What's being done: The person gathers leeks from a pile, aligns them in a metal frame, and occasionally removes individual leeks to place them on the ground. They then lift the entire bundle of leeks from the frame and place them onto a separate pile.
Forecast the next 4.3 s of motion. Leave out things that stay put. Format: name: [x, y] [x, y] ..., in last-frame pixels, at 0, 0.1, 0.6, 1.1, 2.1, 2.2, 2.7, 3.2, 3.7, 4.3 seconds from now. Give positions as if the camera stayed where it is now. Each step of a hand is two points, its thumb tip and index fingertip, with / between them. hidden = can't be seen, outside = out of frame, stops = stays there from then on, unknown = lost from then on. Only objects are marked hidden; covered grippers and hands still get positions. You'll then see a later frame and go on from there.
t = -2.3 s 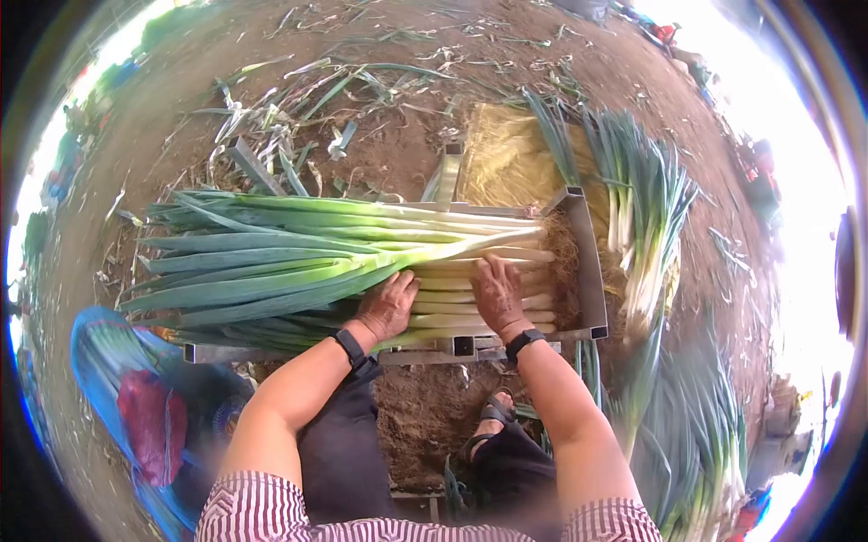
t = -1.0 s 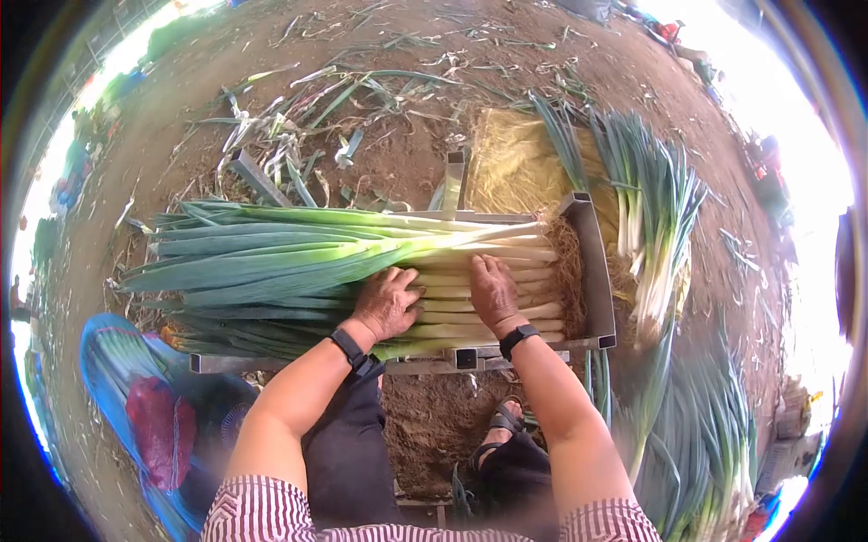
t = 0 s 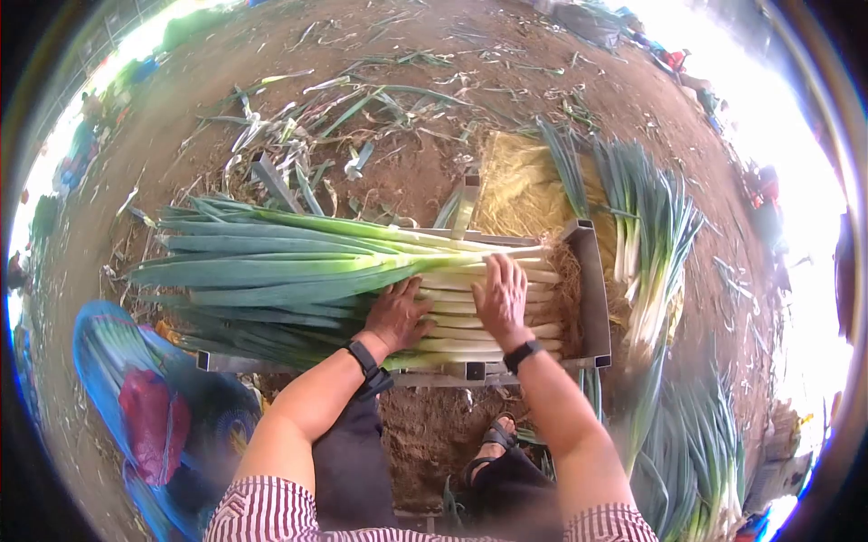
long straight leek: [380, 264] [374, 266] [348, 259] [382, 342] [421, 369] [418, 369] [413, 352] [369, 320] [377, 384] [381, 387]
leek with curved white stem: hidden [383, 271] [381, 267] [385, 316] [401, 332] [399, 328] [389, 297] [357, 269] [364, 319] [364, 319]
left hand: [430, 322]/[425, 305] [432, 323]/[428, 304] [433, 321]/[429, 295] [406, 380]/[423, 364] [383, 347]/[383, 325] [378, 341]/[380, 317] [364, 313]/[377, 285] [356, 278]/[368, 257] [379, 364]/[382, 346] [374, 359]/[382, 348]
right hand: [476, 285]/[486, 257] [466, 280]/[467, 246] [480, 241]/[473, 229] [463, 335]/[459, 320] [532, 348]/[518, 357] [530, 345]/[518, 357] [555, 304]/[535, 310] [517, 278]/[508, 277] [532, 333]/[525, 336] [531, 341]/[523, 348]

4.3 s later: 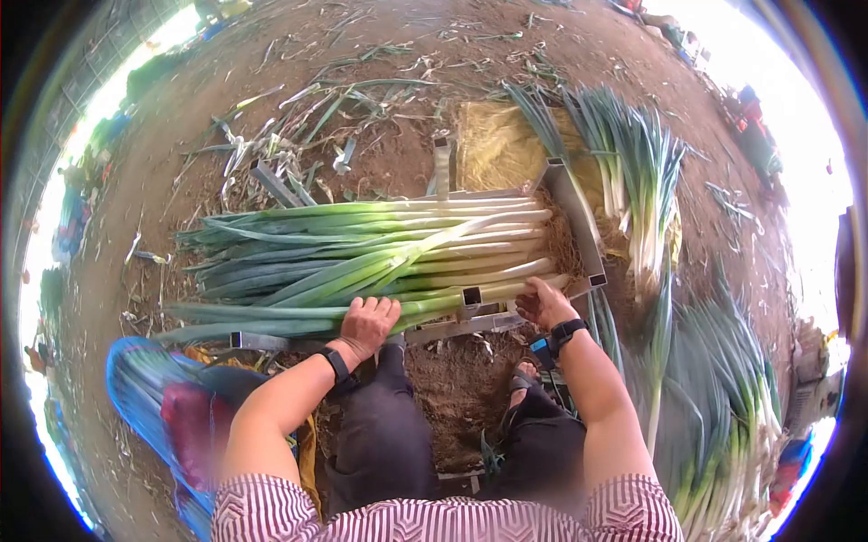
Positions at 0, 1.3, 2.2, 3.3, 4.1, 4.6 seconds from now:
long straight leek: [387, 313] [363, 315] [384, 313] [374, 318] stops
leek with curved white stem: [380, 263] [380, 263] [380, 263] [344, 249] [367, 281] [347, 244]
left hand: [387, 315]/[392, 304] [327, 317]/[337, 306] [402, 320]/[402, 311] [401, 314]/[399, 312] [398, 317]/[400, 302] [399, 311]/[398, 310]
right hand: [529, 277]/[524, 286] [538, 280]/[526, 291] [539, 280]/[526, 291] [451, 231]/[438, 208] [464, 281]/[447, 264] [468, 247]/[454, 229]

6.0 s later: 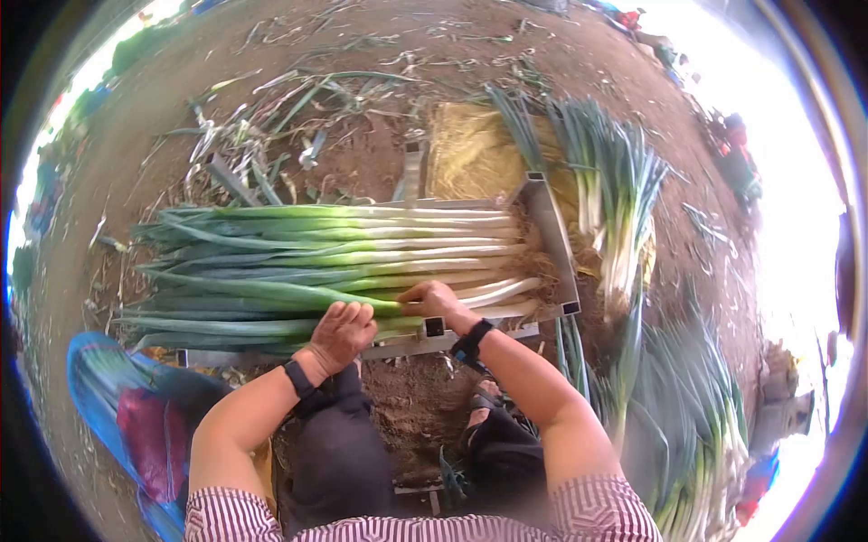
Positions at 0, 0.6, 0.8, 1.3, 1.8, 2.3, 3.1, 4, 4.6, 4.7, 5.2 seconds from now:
thick leek with bent leaves: [621, 386] [621, 386] [621, 386] [621, 386] [621, 386] [621, 386] [628, 397] [577, 283] [324, 250] [333, 263] [330, 239]
left hand: [365, 333]/[365, 330] [369, 329]/[369, 329] [369, 330]/[372, 327] [368, 330]/[372, 327] [363, 331]/[374, 308] [364, 334]/[378, 308] [352, 319]/[356, 300] [667, 328]/[699, 384] [324, 252]/[329, 237] [338, 271]/[343, 251] [315, 236]/[330, 218]
right hand: [400, 312]/[401, 300] [510, 294]/[506, 290] [505, 294]/[505, 287] [499, 303]/[499, 295] [496, 300]/[499, 295] [609, 385]/[606, 377] [613, 464]/[614, 464] [629, 493]/[645, 475] [498, 268]/[498, 256] [499, 270]/[498, 262] [496, 275]/[503, 255]

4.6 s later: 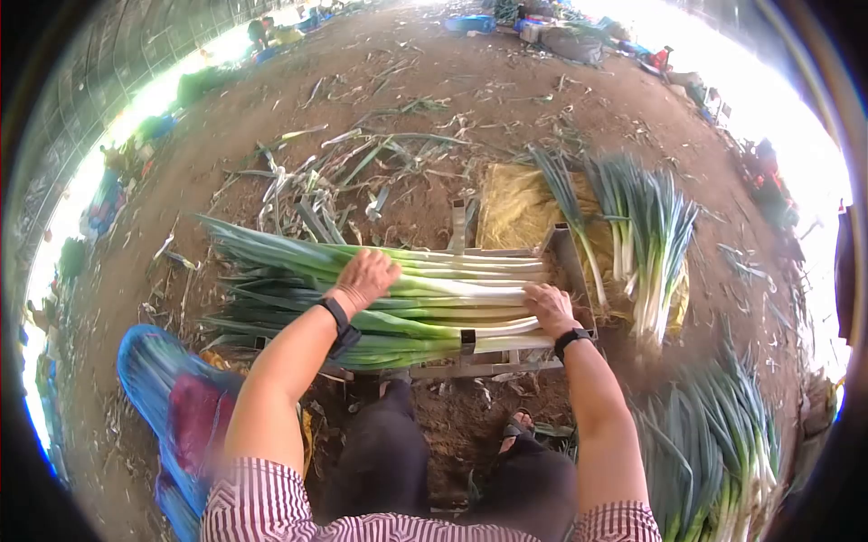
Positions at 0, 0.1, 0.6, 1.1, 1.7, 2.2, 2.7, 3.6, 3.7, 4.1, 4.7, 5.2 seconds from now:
thick leek with bent leaves: [387, 282] [393, 295] [392, 275] [400, 297] [405, 316] [403, 320] stops
left hand: [388, 280]/[392, 268] [397, 297]/[402, 281] [381, 268]/[393, 254] [397, 292]/[404, 289] [398, 309]/[405, 310] [401, 312]/[404, 313] [400, 313]/[402, 316] [401, 312]/[416, 311] [399, 313]/[415, 312] [408, 324]/[421, 303] [409, 322]/[411, 321] [400, 320]/[403, 310]
right hand: [527, 301]/[527, 292] [530, 304]/[529, 298] [526, 308]/[532, 291] [536, 310]/[536, 306] [537, 307]/[537, 309] [536, 320]/[538, 317] [568, 281]/[565, 271] [524, 337]/[533, 309] [523, 342]/[529, 311] [517, 349]/[530, 313] [525, 350]/[527, 320] [644, 495]/[645, 492]

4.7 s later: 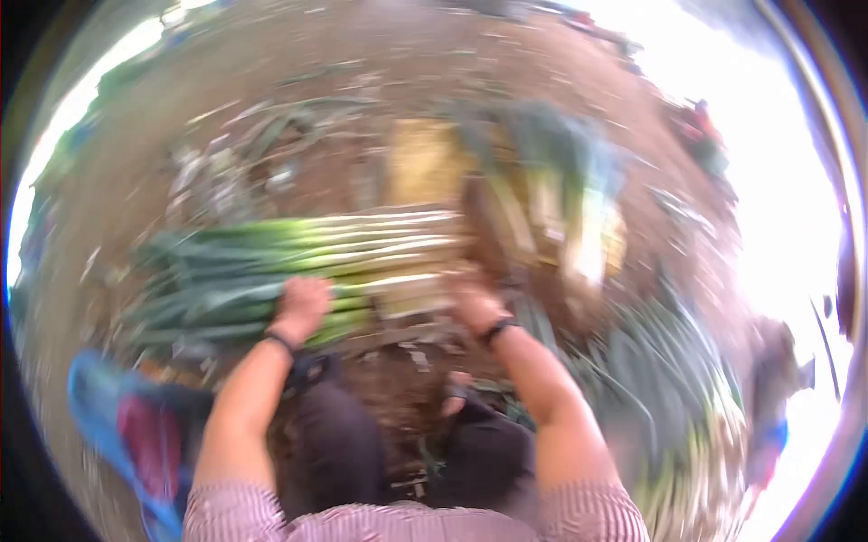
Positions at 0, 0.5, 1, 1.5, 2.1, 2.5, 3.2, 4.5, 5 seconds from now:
leek with forked leaves: hidden [555, 460] [561, 484] [578, 441] [491, 243] [282, 260] [312, 262] [314, 283] [324, 283]
left hand: [323, 294]/[324, 293] [314, 294]/[316, 282] [314, 284]/[315, 274] [325, 287]/[325, 289] [331, 288]/[331, 288] [330, 294]/[329, 293] [327, 295]/[329, 291] [326, 298]/[324, 271] [327, 294]/[327, 277]
right hand: [451, 308]/[448, 276] [605, 445]/[605, 441] [571, 529]/[571, 526] [587, 512]/[593, 508] [598, 397]/[607, 383] [387, 269]/[383, 255] [398, 268]/[398, 260] [416, 276]/[414, 269] [439, 306]/[439, 283]

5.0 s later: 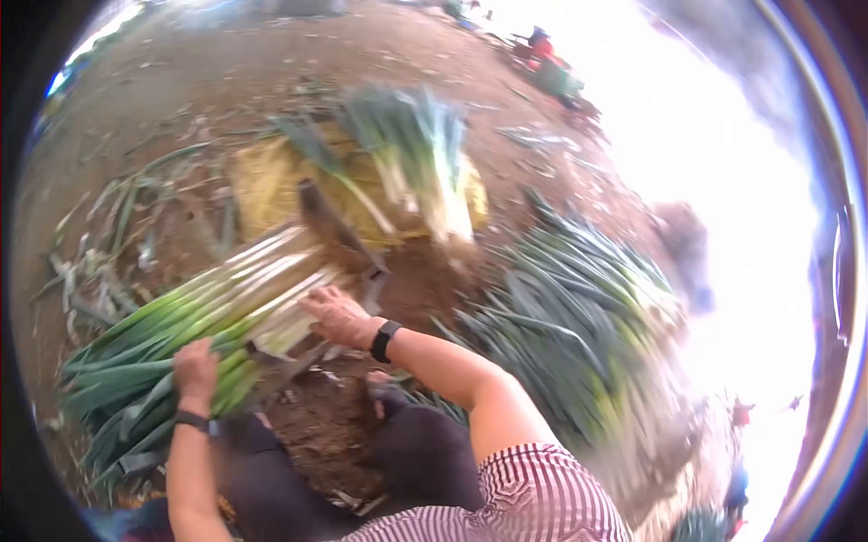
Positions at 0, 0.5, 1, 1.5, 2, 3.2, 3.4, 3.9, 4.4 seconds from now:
large leek with spreading leaves: [642, 405] [642, 405] [646, 390] [708, 451] [155, 32] [171, 333] [186, 335] [171, 344] [179, 346]
left hand: [215, 357]/[208, 341] [202, 348]/[195, 331] [204, 356]/[198, 336] [209, 355]/[202, 337] [212, 358]/[206, 343] [211, 360]/[205, 344] [211, 361]/[205, 345] [216, 361]/[201, 339] [215, 350]/[194, 326]
right hand: [313, 325]/[303, 303] [585, 438]/[587, 435] [606, 389]/[621, 385] [620, 407]/[622, 401] [85, 82]/[91, 64] [227, 317]/[215, 302] [246, 315]/[235, 300] [260, 310]/[251, 303] [264, 305]/[254, 294]

